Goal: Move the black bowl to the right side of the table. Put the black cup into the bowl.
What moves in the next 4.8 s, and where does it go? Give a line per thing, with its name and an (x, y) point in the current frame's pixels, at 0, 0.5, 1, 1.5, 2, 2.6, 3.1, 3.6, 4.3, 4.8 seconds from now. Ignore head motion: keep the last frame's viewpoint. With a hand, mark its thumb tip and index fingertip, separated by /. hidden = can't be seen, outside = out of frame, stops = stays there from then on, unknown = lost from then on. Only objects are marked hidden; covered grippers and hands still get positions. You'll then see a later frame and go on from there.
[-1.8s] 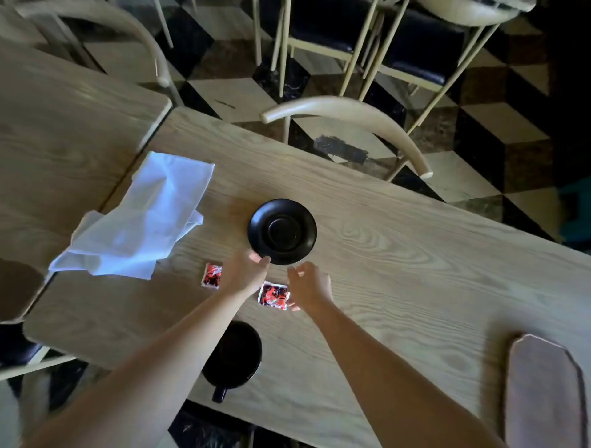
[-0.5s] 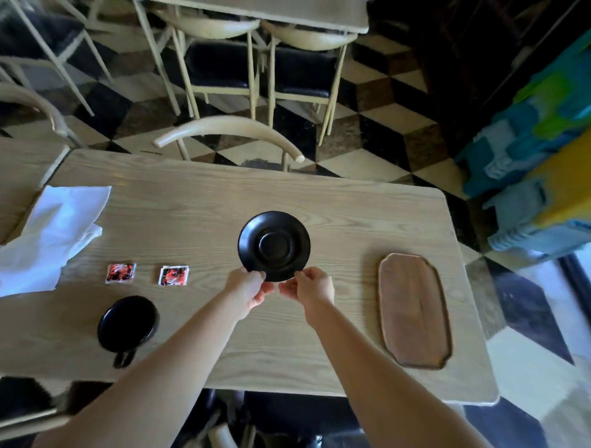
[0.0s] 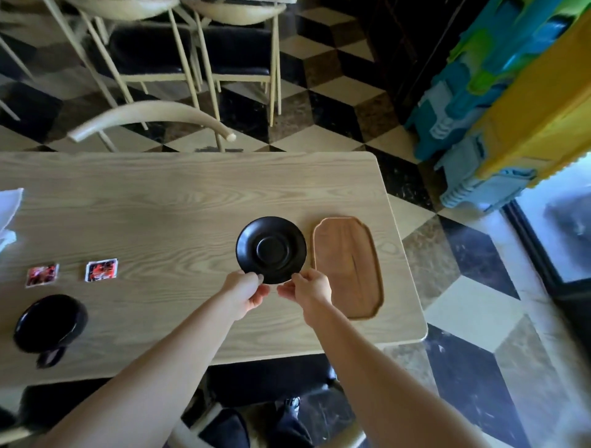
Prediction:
black saucer-like bowl: (271, 249) (279, 262) (282, 270) (282, 269) (281, 263) stops
black cup: (51, 325) (51, 325) (51, 325) (51, 325) (51, 325) (51, 325) (51, 325) (58, 322) (118, 315) (207, 284)
left hand: (259, 282)/(261, 276) (267, 294)/(269, 289) (271, 299)/(272, 294) (270, 300)/(271, 297) (264, 302)/(259, 307) (91, 363)/(87, 358) (32, 373)/(28, 375) (49, 346)/(24, 316) (118, 343)/(95, 316) (200, 314)/(184, 280)
right hand: (296, 279)/(291, 281) (303, 293)/(298, 293) (305, 298)/(300, 297) (304, 297)/(299, 298) (305, 290)/(301, 301) (125, 321)/(126, 314) (92, 346)/(99, 332) (69, 344)/(69, 306) (143, 335)/(134, 296) (223, 306)/(223, 275)

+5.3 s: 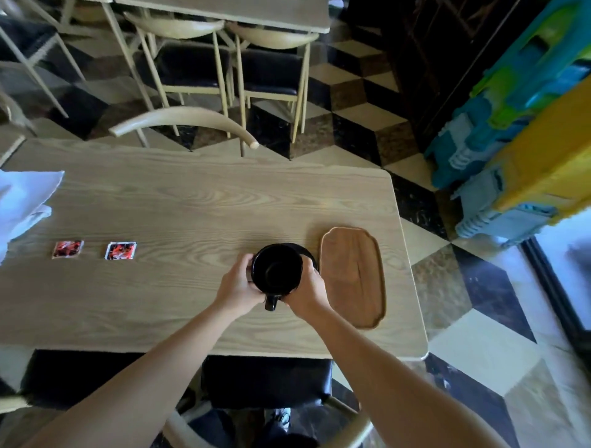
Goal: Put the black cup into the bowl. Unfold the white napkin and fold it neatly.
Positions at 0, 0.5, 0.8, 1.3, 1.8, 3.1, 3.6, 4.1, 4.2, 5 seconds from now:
black cup: (277, 270) (286, 269) (287, 268) (286, 268) (295, 268) stops
white cloth napkin: (23, 203) (23, 203) (23, 203) (23, 203) (23, 203) (23, 203) (26, 227) (16, 225) (10, 216) (56, 175)
left hand: (268, 295)/(258, 257) (282, 290)/(272, 258) (281, 288)/(273, 257) (281, 287)/(272, 255) (265, 282)/(257, 257) outside outside outside outside outside
right hand: (279, 289)/(294, 258) (292, 285)/(302, 256) (295, 284)/(303, 256) (296, 288)/(304, 257) (308, 283)/(309, 254) (5, 263)/(14, 257) (12, 258)/(9, 255) outside outside outside/(9, 140)

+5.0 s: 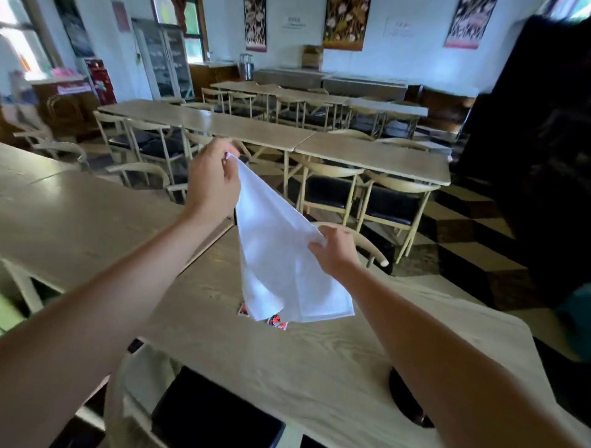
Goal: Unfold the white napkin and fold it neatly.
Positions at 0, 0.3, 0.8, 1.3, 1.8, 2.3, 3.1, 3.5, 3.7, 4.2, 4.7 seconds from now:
white cloth napkin: (282, 259) (300, 281) (323, 240) (319, 322) (323, 392) (320, 388) (320, 382) (320, 379) (321, 377) (321, 374) (318, 367)
left hand: (226, 157)/(234, 157) (238, 201)/(246, 201) (252, 167)/(259, 168) (244, 318)/(252, 317) (246, 394)/(251, 397) (247, 354)/(251, 353) (262, 324)/(261, 327) (265, 333)/(257, 334) (261, 358)/(253, 360) (259, 391)/(249, 389) (256, 369)/(250, 365)
right hand: (315, 243)/(316, 246) (374, 265)/(375, 271) (420, 209)/(419, 218) (411, 358)/(408, 362) (400, 421)/(398, 426) (387, 355)/(379, 354) (377, 337)/(377, 342) (374, 349)/(383, 342) (372, 357)/(382, 337) (288, 424)/(286, 391) (262, 408)/(275, 377)

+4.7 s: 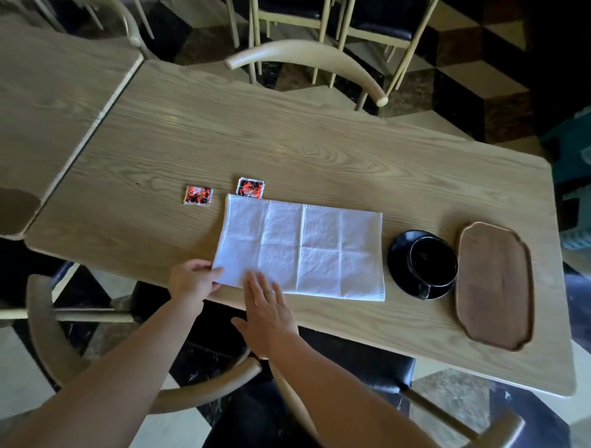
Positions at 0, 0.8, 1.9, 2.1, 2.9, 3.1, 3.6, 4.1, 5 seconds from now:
white cloth napkin: (301, 249) (299, 249) (263, 239) (262, 241) (267, 238) (262, 245) (258, 248) (260, 248) (260, 263)
left hand: (222, 269)/(214, 265) (225, 276)/(210, 265) (207, 277)/(210, 276) (209, 271)/(209, 271) (243, 255)/(230, 248) (227, 283)/(222, 274) (213, 288)/(213, 287) (253, 237)/(247, 211) (231, 224)/(237, 206)
right hand: (237, 314)/(248, 276) (360, 298)/(382, 281) (222, 278)/(224, 269) (232, 288)/(226, 272) (307, 293)/(297, 277) (305, 294)/(295, 283) (297, 298)/(293, 288) (272, 224)/(280, 202) (299, 220)/(293, 213)

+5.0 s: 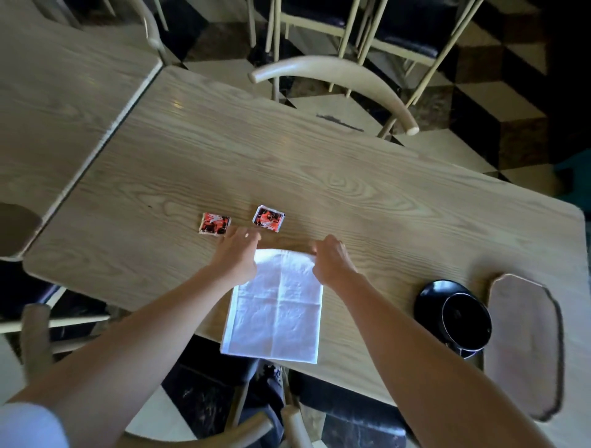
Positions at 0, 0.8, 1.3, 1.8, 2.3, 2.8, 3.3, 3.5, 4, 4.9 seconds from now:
white cloth napkin: (277, 305) (285, 320) (285, 324) (295, 317) (284, 316) (280, 320) (284, 339) (291, 337) (310, 323) (303, 337)
left hand: (248, 260)/(256, 240) (233, 336)/(249, 328) (244, 327)/(253, 315) (267, 315)/(262, 279) (265, 308)/(259, 277) (256, 316)/(251, 290) (264, 346)/(251, 333) (267, 358)/(259, 347) (294, 360)/(290, 359) (287, 334)/(293, 351)
right hand: (321, 261)/(314, 251) (331, 347)/(320, 338) (329, 350)/(313, 326) (268, 307)/(284, 278) (302, 319)/(325, 292) (302, 319)/(320, 293) (308, 318)/(321, 296) (316, 307)/(329, 292) (336, 288)/(338, 280) (327, 375)/(306, 351)

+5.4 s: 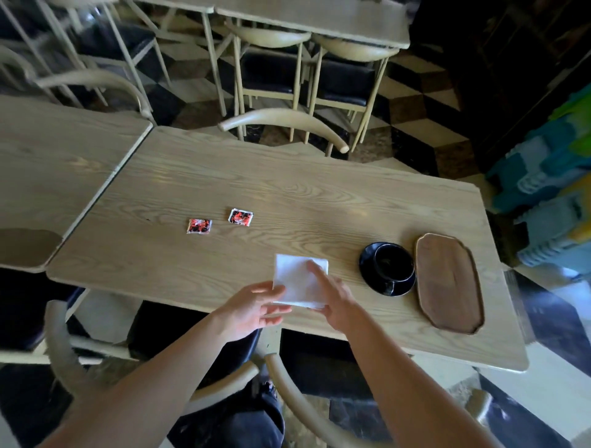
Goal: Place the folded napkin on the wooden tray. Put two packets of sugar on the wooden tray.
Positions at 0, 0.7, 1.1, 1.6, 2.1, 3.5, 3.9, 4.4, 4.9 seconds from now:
white cloth napkin: (299, 280) (414, 409) (442, 395) (460, 325) (480, 276) (450, 254) (456, 253) (463, 256) (463, 256)
left hand: (288, 292)/(289, 289) (402, 341)/(373, 337) (428, 326)/(412, 368) (438, 305)/(440, 302) (464, 270)/(453, 265) (437, 250)/(427, 245) (444, 250)/(427, 244) (471, 228)/(463, 229) (374, 200)/(368, 200)
right hand: (306, 266)/(307, 280) (462, 366)/(442, 388) (491, 363)/(455, 375) (477, 346)/(470, 330) (499, 281)/(497, 269) (464, 259)/(463, 254) (473, 262)/(472, 258) (509, 233)/(507, 238) (405, 208)/(400, 204)

